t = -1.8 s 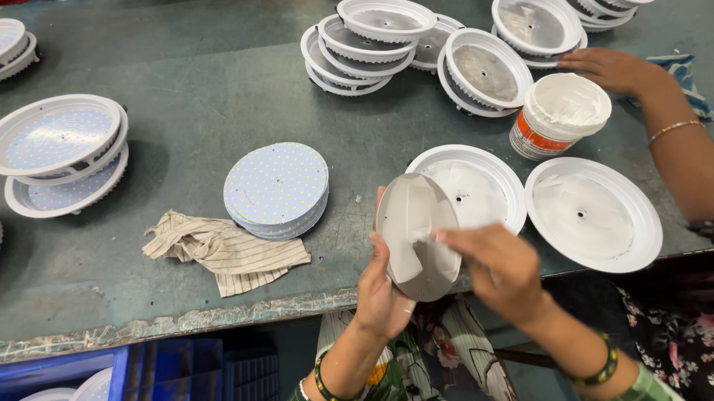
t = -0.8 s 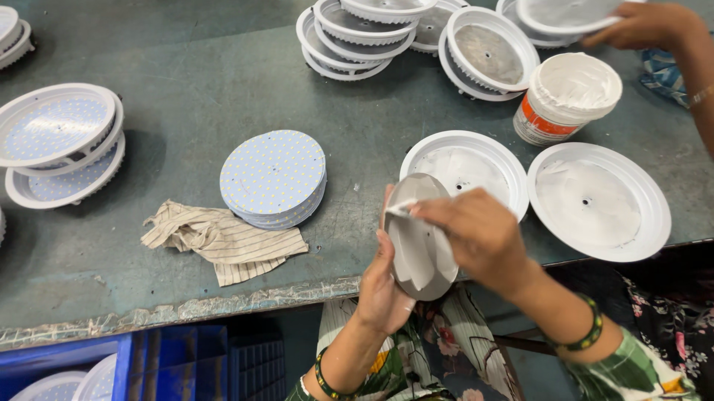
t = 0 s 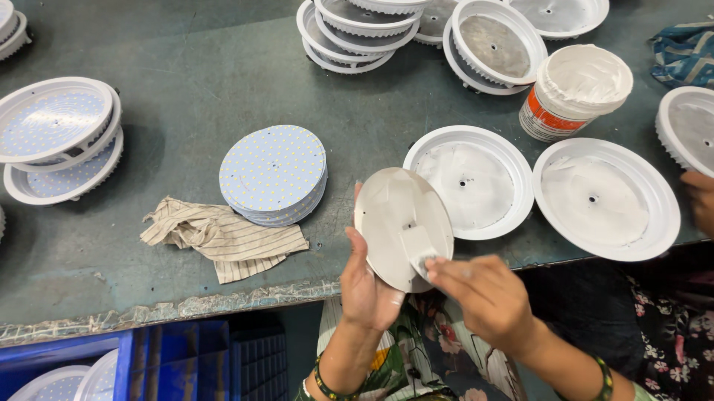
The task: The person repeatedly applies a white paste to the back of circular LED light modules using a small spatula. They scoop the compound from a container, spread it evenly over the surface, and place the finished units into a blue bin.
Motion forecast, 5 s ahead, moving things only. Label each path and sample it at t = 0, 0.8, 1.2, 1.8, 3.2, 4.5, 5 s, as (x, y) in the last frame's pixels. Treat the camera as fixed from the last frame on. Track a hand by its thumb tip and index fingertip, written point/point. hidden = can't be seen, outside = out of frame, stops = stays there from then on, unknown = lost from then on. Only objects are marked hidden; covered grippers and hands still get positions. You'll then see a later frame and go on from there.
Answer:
small metal spatula: (425, 264) (453, 220) (452, 231) (582, 233) hidden (496, 238) (592, 263)
round LED board: (404, 229) (407, 197) (405, 185) (477, 139) (127, 182) hidden hidden
white round lamp housing: (467, 182) (467, 182) (467, 182) (467, 182) (130, 181) hidden hidden
white round lamp housing: (606, 198) (606, 198) (606, 198) (606, 198) (606, 198) (606, 198) (579, 181)
left hand: (347, 227)/(366, 187) (363, 215)/(367, 170) (387, 212)/(363, 169) (475, 183)/(488, 133) (142, 249)/(137, 228) (226, 161)/(217, 140) (514, 205)/(531, 194)
right hand: (458, 278)/(435, 268) (469, 230)/(461, 215) (465, 239)/(456, 222) (578, 235)/(583, 223) unknown

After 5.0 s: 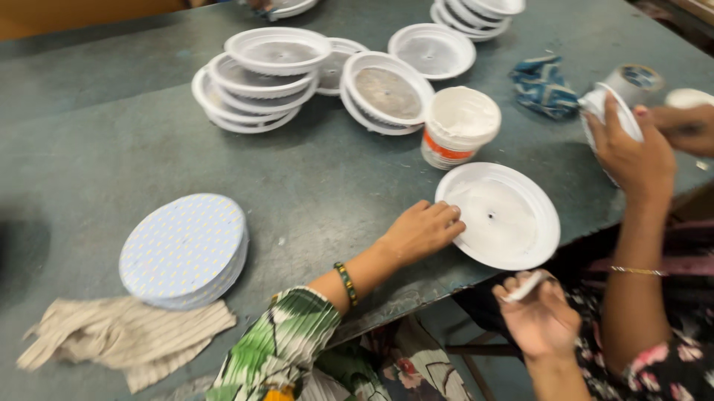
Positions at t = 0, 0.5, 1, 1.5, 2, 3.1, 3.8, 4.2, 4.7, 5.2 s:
small metal spatula: (527, 286) (504, 274) (458, 258) (349, 238) (313, 296) (359, 274) (372, 303) (353, 251) (380, 262) (382, 320)
round LED board: (183, 244) (183, 244) (201, 226) (348, 262) (334, 272) (349, 323) (333, 285) (349, 288) (347, 299) (339, 291)
white round lamp housing: (498, 215) (342, 253) stops
left hand: (450, 239)/(463, 227) (297, 254)/(279, 213) (186, 261)/(175, 229) (293, 272)/(323, 252) (284, 294)/(323, 270) (285, 331)/(307, 271) (291, 316)/(288, 258) (299, 308)/(303, 253) (285, 317)/(303, 261) (290, 311)/(295, 257)
right hand: (548, 285)/(539, 280) (521, 274)/(518, 278) (473, 253)/(467, 248) (378, 256)/(361, 244) (345, 323)/(321, 310) (383, 288)/(368, 284) (391, 319)/(378, 304) (388, 259)/(365, 260) (407, 269)/(389, 269) (416, 312)/(390, 308)

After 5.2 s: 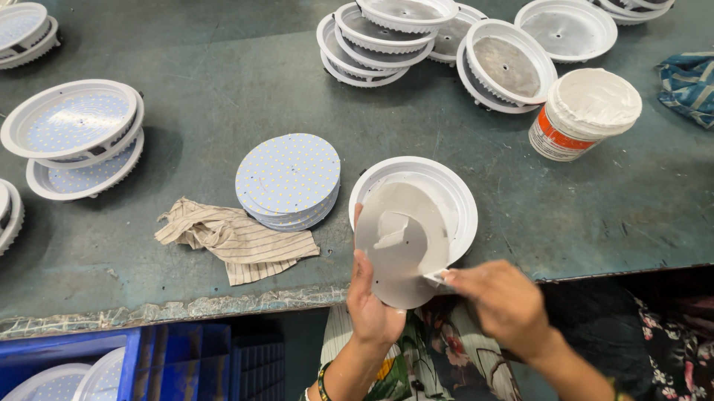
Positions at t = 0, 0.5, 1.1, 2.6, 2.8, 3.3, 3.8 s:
small metal spatula: (438, 277) (436, 238) (415, 223) (376, 268) (387, 294) (415, 228) (409, 303)
round LED board: (402, 244) (413, 252) (417, 255) (390, 251) (390, 252) (409, 265) (387, 256)
left hand: (358, 249)/(364, 206) (369, 253)/(380, 208) (374, 255)/(380, 211) (345, 251)/(358, 209) (335, 252)/(353, 208) (354, 257)/(377, 214) (329, 255)/(350, 211)
right hand: (473, 277)/(450, 267) (468, 248)/(445, 240) (449, 251)/(433, 233) (407, 286)/(387, 276) (417, 316)/(400, 303) (444, 248)/(434, 239) (430, 322)/(418, 311)

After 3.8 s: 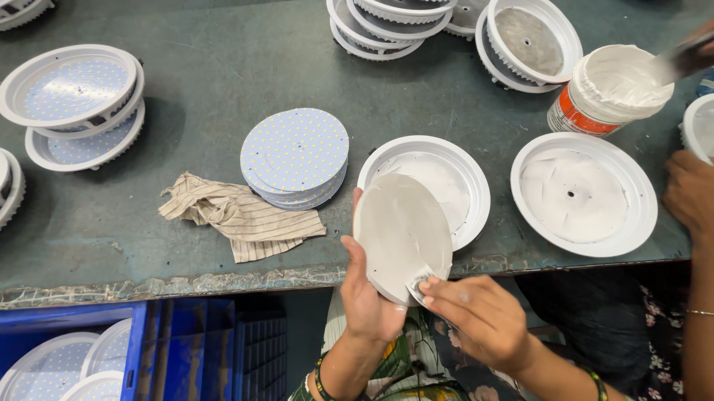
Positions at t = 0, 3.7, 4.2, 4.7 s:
small metal spatula: (423, 286) (480, 239) (655, 34) (595, 61)
round LED board: (295, 149) (278, 134) (317, 185) (351, 219)
left hand: (342, 236)/(363, 191) (332, 194)/(318, 143) (284, 183)/(290, 172) (314, 194)/(307, 183)
right hand: (444, 306)/(431, 295) (507, 241)/(501, 230) (656, 40)/(654, 25) (597, 69)/(598, 57)

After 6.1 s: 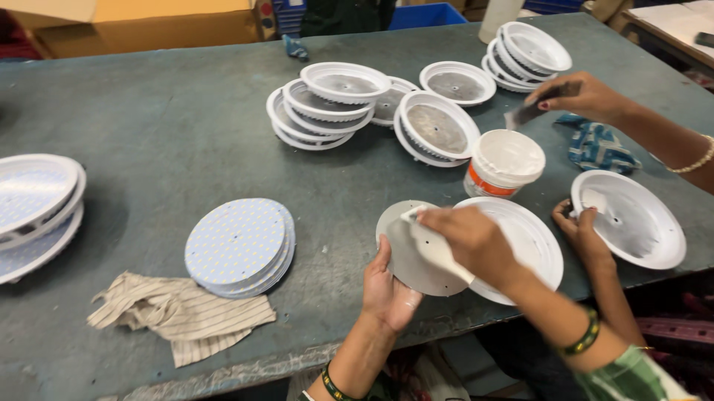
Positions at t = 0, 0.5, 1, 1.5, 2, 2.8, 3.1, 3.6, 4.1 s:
small metal spatula: (415, 215) (416, 244) (377, 283) (398, 259) (376, 306) (374, 306) (382, 258) (358, 331) (369, 307)
round LED board: (424, 247) (392, 273) (386, 285) (390, 294) (383, 291) (377, 300) (385, 305) (370, 301) (378, 305)
left hand: (381, 240)/(416, 230) (356, 277)/(388, 260) (362, 290)/(388, 269) (371, 293)/(388, 264) (350, 280)/(391, 273) (335, 291)/(380, 278) (341, 292)/(387, 282) (326, 285)/(376, 274) (327, 291)/(377, 281)
right hand: (434, 234)/(422, 217) (433, 260)/(421, 244) (408, 290)/(396, 273) (406, 263)/(400, 249) (409, 315)/(392, 304) (410, 305)/(389, 290) (401, 262)/(386, 250) (396, 338)/(373, 328) (404, 309)/(384, 298)

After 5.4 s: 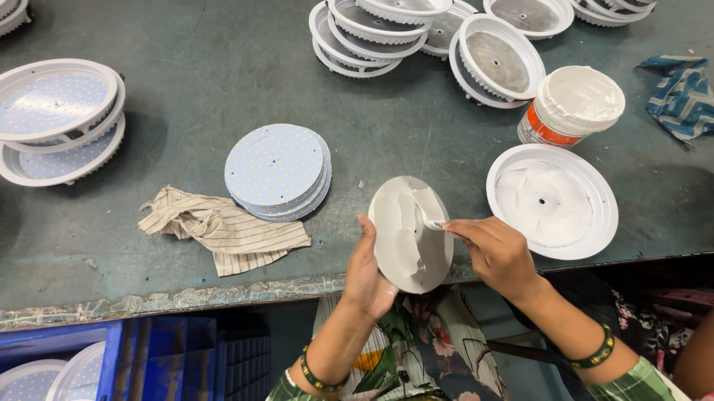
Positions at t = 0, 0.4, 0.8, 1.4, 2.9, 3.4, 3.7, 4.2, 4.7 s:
small metal spatula: (436, 225) (440, 236) (436, 179) (433, 248) (443, 230) (484, 253) (612, 240) (681, 255) hidden
round LED board: (409, 234) (403, 201) (429, 218) (413, 212) (413, 206) (440, 186) (507, 139) (564, 205) (499, 206)
white round lamp housing: (552, 200) (552, 200) (552, 200) (552, 200) (552, 200) (552, 200) (552, 200) (552, 200) (501, 205)
left hand: (360, 218)/(403, 207) (365, 206)/(396, 182) (382, 208)/(422, 196) (369, 204)/(406, 187) (370, 205)/(402, 185) (390, 175)/(428, 164) (496, 144)/(508, 122) (568, 271)/(582, 235) (476, 249)/(499, 221)
right hand: (466, 235)/(450, 222) (464, 234)/(451, 221) (471, 184)/(454, 175) (468, 253)/(449, 241) (470, 233)/(455, 220) (508, 257)/(501, 244) (624, 245)/(619, 233) (704, 262)/(703, 252) unknown

